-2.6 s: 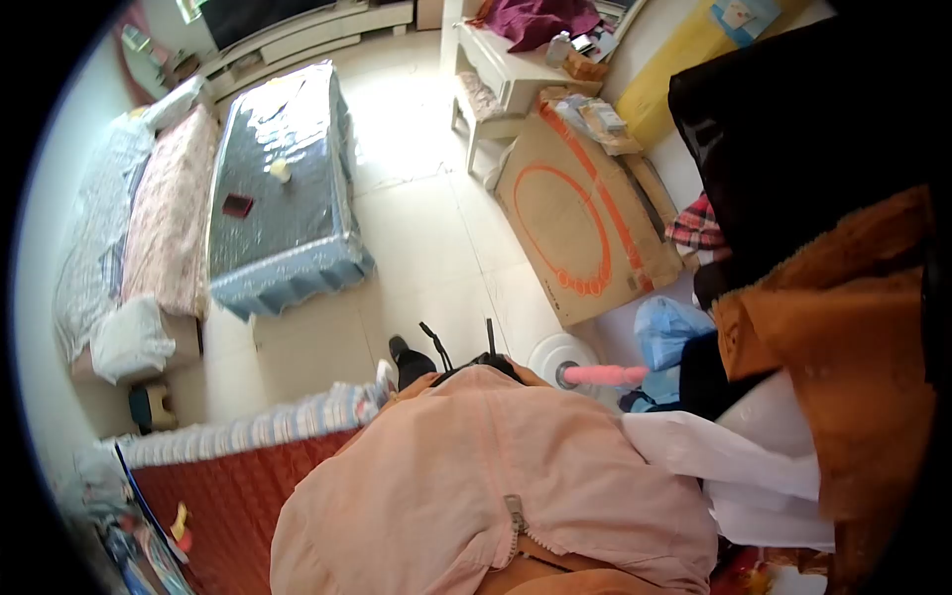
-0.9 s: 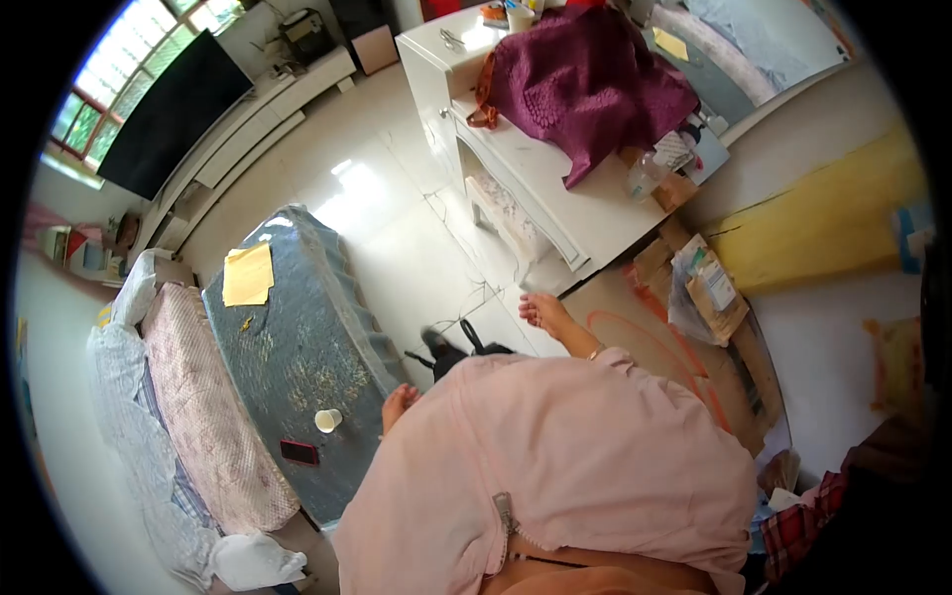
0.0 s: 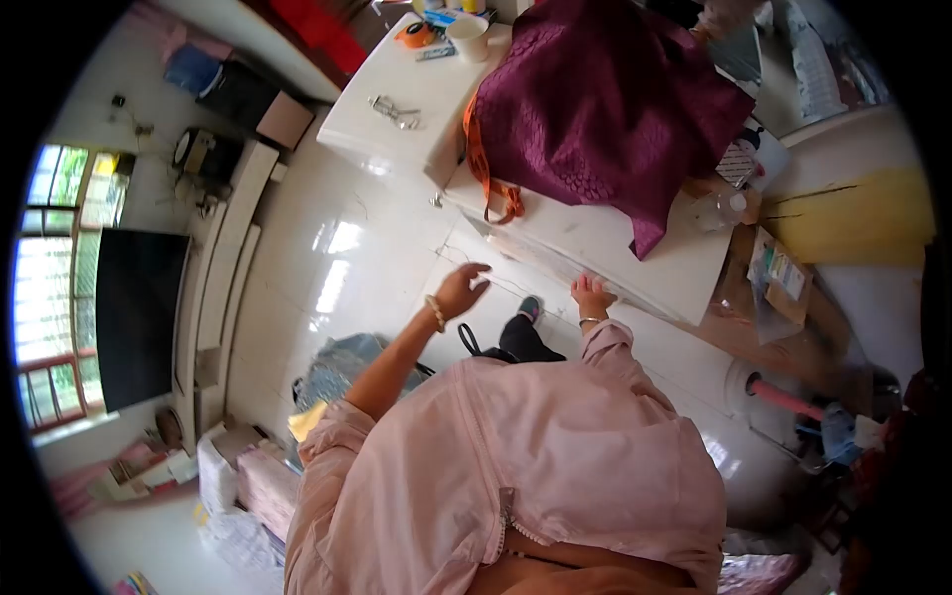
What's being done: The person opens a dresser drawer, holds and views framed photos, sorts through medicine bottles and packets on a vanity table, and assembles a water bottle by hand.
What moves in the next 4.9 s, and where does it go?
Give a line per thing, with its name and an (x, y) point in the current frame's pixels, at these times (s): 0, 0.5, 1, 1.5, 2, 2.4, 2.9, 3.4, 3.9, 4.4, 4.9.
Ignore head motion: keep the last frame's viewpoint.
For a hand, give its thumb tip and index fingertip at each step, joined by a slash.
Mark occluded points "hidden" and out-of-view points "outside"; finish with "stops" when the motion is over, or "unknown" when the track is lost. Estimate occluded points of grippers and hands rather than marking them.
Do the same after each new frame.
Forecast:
white dresser drawer: (553, 263) (560, 269) (552, 287) (541, 281) stops
left hand: (486, 284)/(488, 269) (474, 274)/(482, 256) (462, 291)/(477, 274) (465, 287)/(476, 273) (471, 272)/(476, 259) (496, 247)/(490, 244) (492, 254)/(488, 256) (483, 248)/(482, 241) (432, 248)/(433, 249) (428, 297)/(446, 277) (431, 302)/(447, 280)
right hand: (616, 293)/(598, 277) (609, 313)/(597, 296) (587, 332)/(581, 315) (601, 352)/(626, 351) (528, 322)/(546, 306) stops

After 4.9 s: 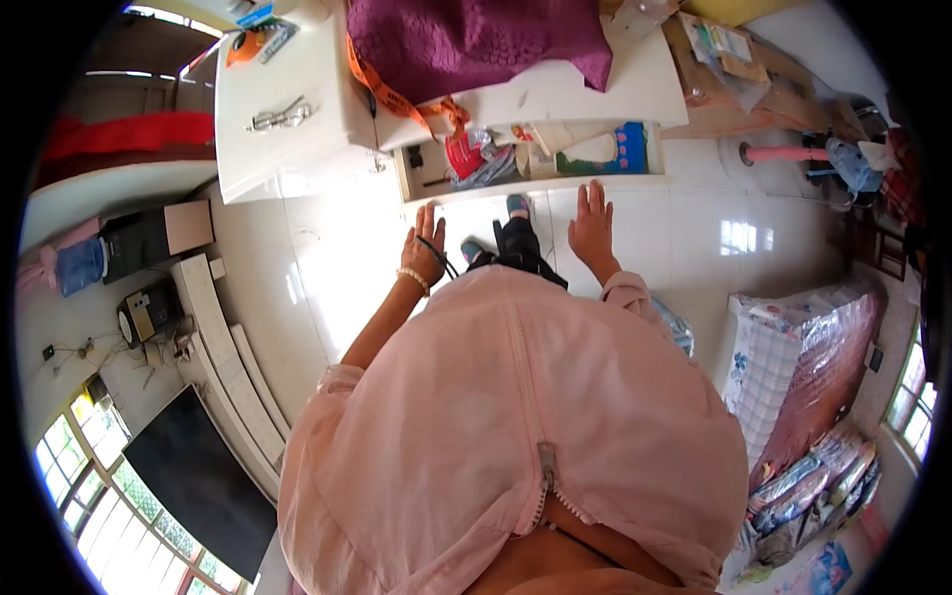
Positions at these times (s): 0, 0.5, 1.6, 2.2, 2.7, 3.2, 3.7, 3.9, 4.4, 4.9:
white dresser drawer: (530, 158) (539, 145) (526, 134) stops
left hand: (441, 250)/(440, 220) (441, 225)/(441, 201) (460, 182)/(457, 162) (469, 162)/(465, 146) (479, 200)/(483, 197) (496, 254)/(502, 230) (486, 248)/(496, 224) (498, 245)/(508, 224) (459, 255)/(462, 240) (480, 200)/(478, 215)
right hand: (575, 220)/(584, 186) (579, 200)/(590, 165) (597, 149)/(593, 136) (595, 141)/(586, 124) (633, 174)/(624, 169) (707, 231)/(683, 234) (727, 186)/(713, 171) (689, 186)/(670, 176) (686, 182)/(669, 186) (643, 169)/(642, 171)

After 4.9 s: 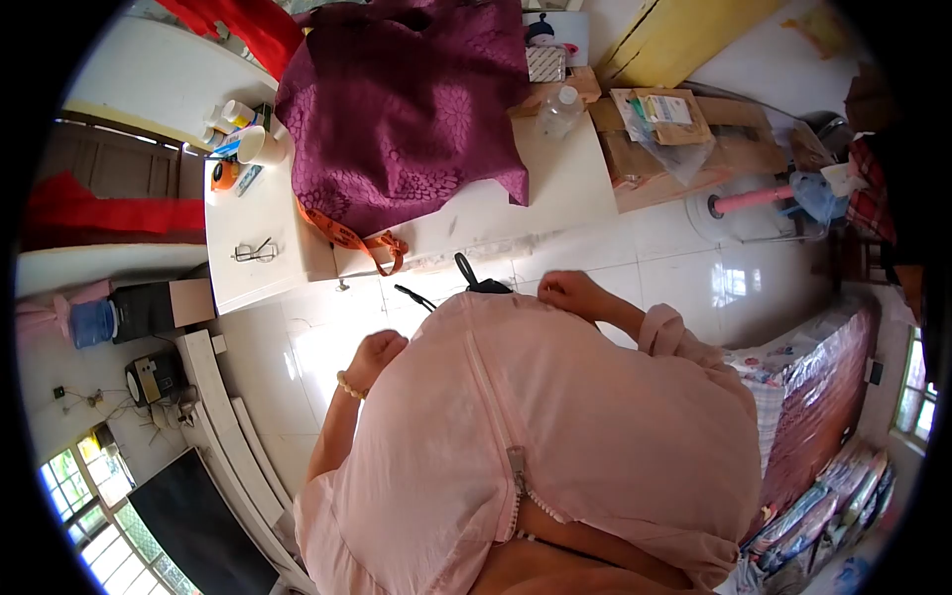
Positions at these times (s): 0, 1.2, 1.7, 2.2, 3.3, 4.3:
silver foil medicine packet: (544, 62) (536, 65) (542, 85) (481, 107) (499, 177) (623, 44)
left hand: (402, 341)/(403, 351) (513, 99)/(506, 79) (518, 88)/(521, 76) (459, 134)/(451, 116) (459, 154)/(463, 152) (398, 186)/(400, 174)
right hand: (541, 297)/(544, 297) (557, 66)/(557, 56) (585, 84)/(583, 74) (491, 110)/(492, 87) (511, 188)/(509, 174) (634, 56)/(635, 56)

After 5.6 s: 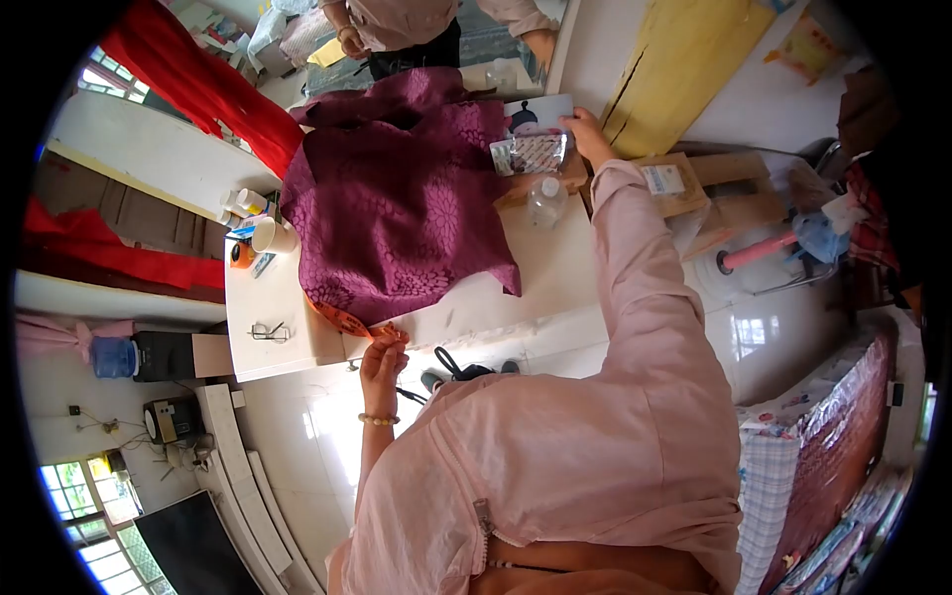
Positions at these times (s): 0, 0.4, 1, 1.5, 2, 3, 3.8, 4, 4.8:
mounted baby photo: (537, 119) (545, 117) (555, 190) (512, 300) (574, 379) (829, 472) (882, 409) (891, 402) (912, 337)
left hand: (393, 348)/(395, 341) (396, 347)/(398, 339) (407, 313)/(398, 289) (436, 301)/(424, 271) (491, 326)/(501, 335) (834, 420)/(830, 441) (882, 375)/(879, 390) (891, 371)/(890, 383) (908, 317)/(908, 328)
right hand: (557, 116)/(557, 113) (583, 115)/(581, 108) (634, 183)/(639, 186) (603, 287)/(610, 280) (628, 381)/(626, 351) (810, 495)/(810, 479) (870, 435)/(868, 423) (881, 428)/(879, 415) (907, 357)/(905, 347)

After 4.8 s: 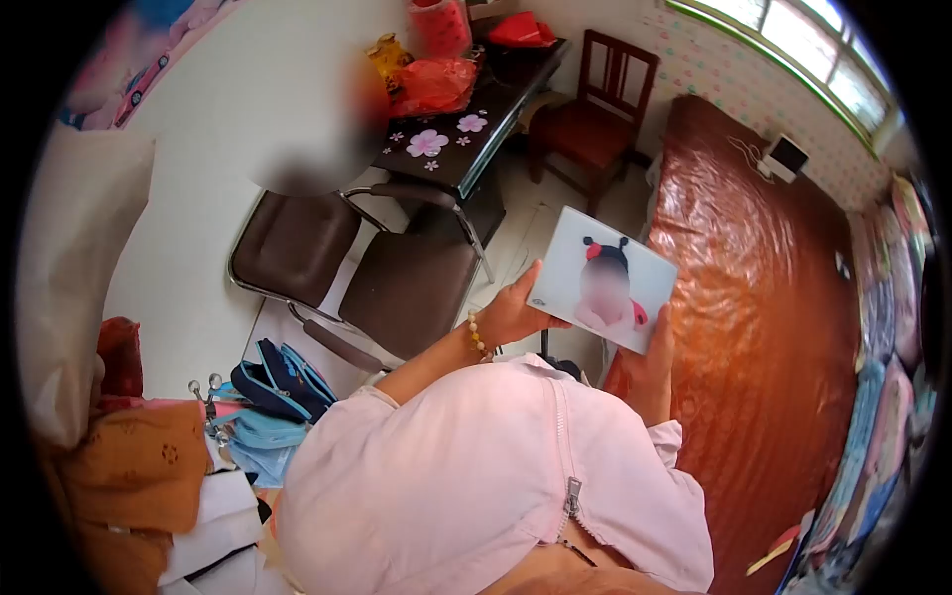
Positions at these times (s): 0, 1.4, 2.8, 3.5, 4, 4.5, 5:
mounted baby photo: (604, 280) (472, 62) (457, 38) (461, 41) (461, 49) (458, 39) (463, 58)
left hand: (532, 261)/(573, 268) (457, 64)/(453, 69) (461, 33)/(447, 41) (455, 38)/(450, 44) (454, 44)/(449, 52) (453, 38)/(451, 38) (458, 64)/(457, 64)
right hand: (666, 304)/(638, 287) (532, 20)/(523, 24) (517, 47)/(515, 45) (502, 4)/(497, 9) (523, 40)/(513, 37) (539, 29)/(527, 27) (511, 25)/(499, 19)

